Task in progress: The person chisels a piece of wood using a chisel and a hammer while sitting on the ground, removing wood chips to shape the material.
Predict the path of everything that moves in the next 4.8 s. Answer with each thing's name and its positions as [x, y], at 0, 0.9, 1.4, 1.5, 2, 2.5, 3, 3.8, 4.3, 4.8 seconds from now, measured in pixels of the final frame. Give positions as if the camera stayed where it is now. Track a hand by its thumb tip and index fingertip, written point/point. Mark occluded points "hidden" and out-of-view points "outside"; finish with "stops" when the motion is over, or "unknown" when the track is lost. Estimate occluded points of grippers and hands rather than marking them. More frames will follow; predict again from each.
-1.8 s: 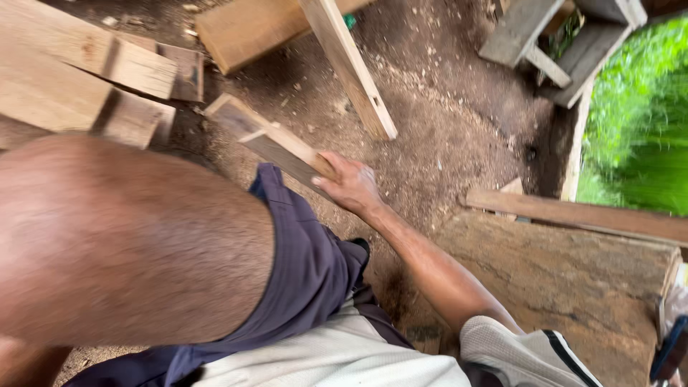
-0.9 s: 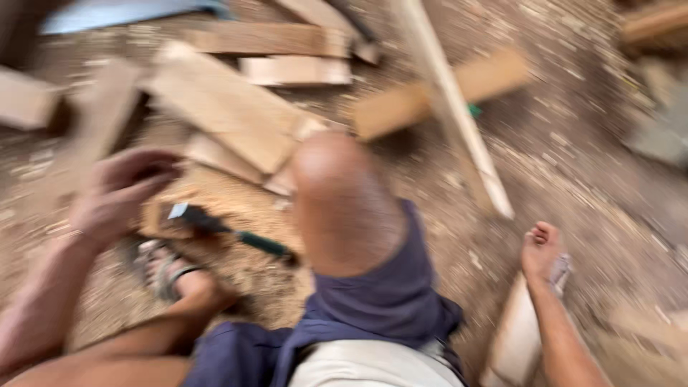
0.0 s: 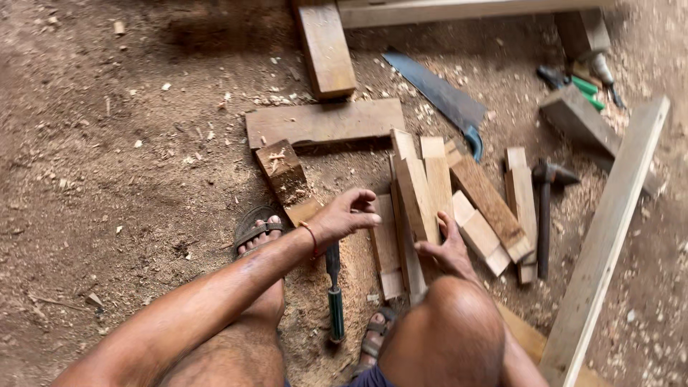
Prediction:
light wooden plank with stepped tenon ends: [417, 204] [333, 204] [315, 205] [310, 204] [284, 216] [259, 229] [240, 228] [232, 237] [236, 241] [236, 234]
left hand: [376, 218]/[372, 198] [330, 203]/[331, 191] [302, 206]/[306, 201] [295, 211]/[299, 208] [254, 231]/[256, 221] [231, 238]/[236, 228] [209, 236]/[214, 237] [193, 252]/[198, 258] [196, 241]/[201, 263] [198, 234]/[203, 256]
right hand: [412, 245]/[438, 209] [382, 266]/[397, 246] [372, 257]/[385, 239] [373, 250]/[384, 237] [367, 247]/[370, 226] [352, 268]/[355, 256] [341, 299]/[336, 283] [344, 304]/[339, 290] [338, 305]/[334, 290] [337, 304]/[332, 289]

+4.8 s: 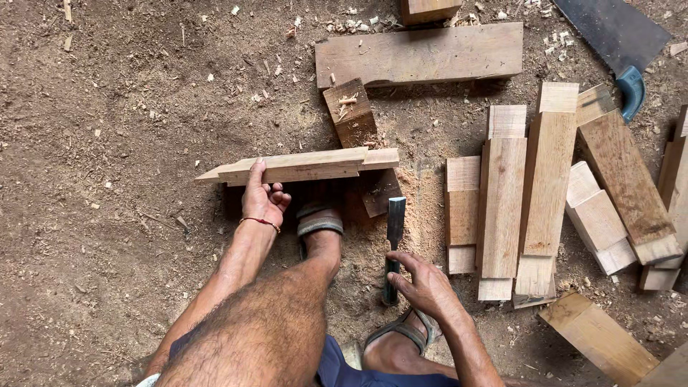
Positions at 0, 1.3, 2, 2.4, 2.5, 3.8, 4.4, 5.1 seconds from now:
light wooden plank with stepped tenon ends: [299, 167] [304, 144] [313, 168] [315, 171] [316, 174] stops
chisel with green handle: [393, 250] [394, 253] [426, 273] [404, 241] [403, 239] [415, 235] [415, 230] [405, 225]
left hand: [259, 158]/[264, 183] [287, 171]/[306, 122] [304, 204]/[335, 150] [344, 199]/[340, 145] stops
right hand: [389, 278]/[391, 256] [391, 281]/[392, 259] [421, 293]/[424, 266] [404, 285]/[417, 242] [402, 288]/[414, 240] [425, 278]/[434, 250] [425, 271]/[431, 244] [408, 259]/[410, 229]

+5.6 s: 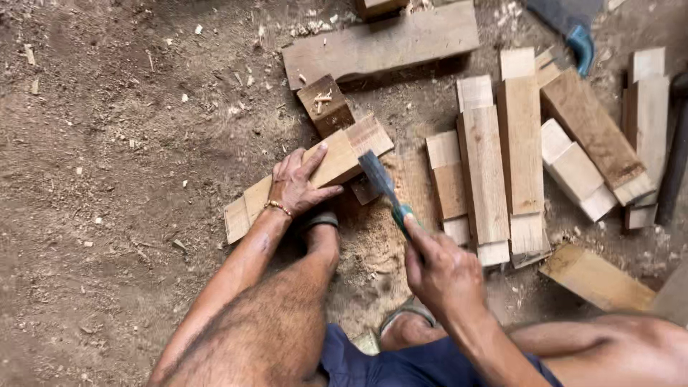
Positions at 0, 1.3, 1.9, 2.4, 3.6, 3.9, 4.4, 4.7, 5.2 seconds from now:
chisel with green handle: [397, 206] [387, 190] [390, 193] [387, 180] [412, 159] [407, 184] [387, 186] [380, 171] [381, 176]
right hand: [407, 243]/[407, 216] [402, 224]/[401, 199] [404, 218]/[399, 194] [393, 200]/[386, 178] [426, 198]/[438, 175] [428, 220]/[425, 194] [404, 218]/[397, 189] [397, 206]/[390, 182] [389, 197]/[382, 173]

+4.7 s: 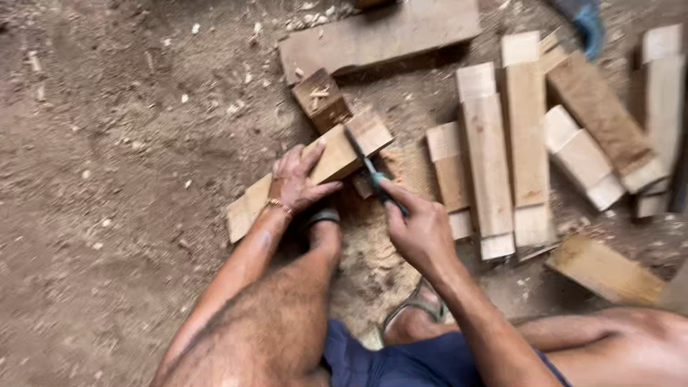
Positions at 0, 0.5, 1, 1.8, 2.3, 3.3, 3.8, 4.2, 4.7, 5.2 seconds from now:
light wooden plank with stepped tenon ends: [308, 175] [311, 181] [306, 180] [302, 182] [303, 183] [306, 187] [297, 184] [295, 184] [298, 188] [305, 183]
chisel with green handle: [375, 175] [376, 180] [407, 191] [383, 195] [369, 178] [388, 206] [376, 203] [391, 201] [375, 176] [415, 168]
right hand: [393, 210]/[386, 186] [385, 202]/[378, 177] [429, 230]/[428, 197] [396, 223]/[388, 201] [387, 207]/[377, 191] [401, 233]/[390, 206] [389, 234]/[381, 205] [404, 235]/[400, 208] [389, 204]/[381, 178] [428, 208]/[427, 182]

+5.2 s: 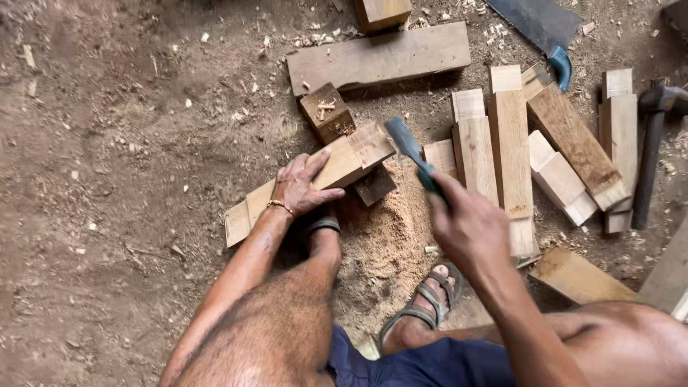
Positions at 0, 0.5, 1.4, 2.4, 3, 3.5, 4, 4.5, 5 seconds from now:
light wooden plank with stepped tenon ends: [308, 184] [349, 171] [328, 187] [302, 212] [320, 193] [258, 189] stops
chisel with green handle: [423, 167] [438, 219] [457, 218] [427, 201] [439, 193] [414, 198] [408, 188] [405, 188] [405, 183]
left hand: [341, 196]/[326, 151] [336, 191]/[329, 152] [341, 200]/[329, 153] [360, 205]/[345, 161] [273, 215]/[282, 181] [422, 217]/[447, 205] [445, 210]/[417, 209] [421, 205]/[417, 202] [428, 198]/[421, 194]
right hand: [434, 202]/[432, 180] [450, 250]/[447, 227] [467, 257]/[471, 226] [438, 227]/[436, 207] [463, 227]/[453, 197] [435, 248]/[436, 211] [422, 230]/[424, 198] [414, 214]/[409, 186] [407, 217]/[404, 189]

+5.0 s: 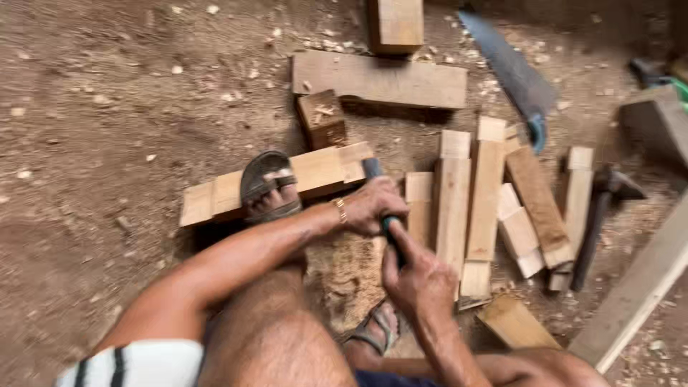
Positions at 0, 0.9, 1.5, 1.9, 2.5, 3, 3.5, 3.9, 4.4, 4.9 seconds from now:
chisel with green handle: [385, 209] [384, 227] [380, 210] [382, 219] [385, 202] [383, 214] [372, 187] [378, 207] [374, 198] [375, 190]
left hand: [398, 227]/[393, 222] [396, 258]/[391, 248] [407, 235]/[389, 227] [401, 246]/[387, 240] [398, 221]/[406, 211] [397, 241]/[390, 232] [388, 253]/[389, 245] [401, 232]/[392, 227] [384, 221]/[391, 209] [393, 212]/[395, 202]
right hand: [386, 242]/[388, 215] [391, 276]/[396, 246] [393, 254]/[395, 229] [391, 260]/[396, 235] [386, 235]/[389, 209] [393, 255]/[400, 230] [382, 243]/[386, 214] [382, 246]/[385, 218] [384, 238]/[387, 214] [382, 223]/[384, 205]

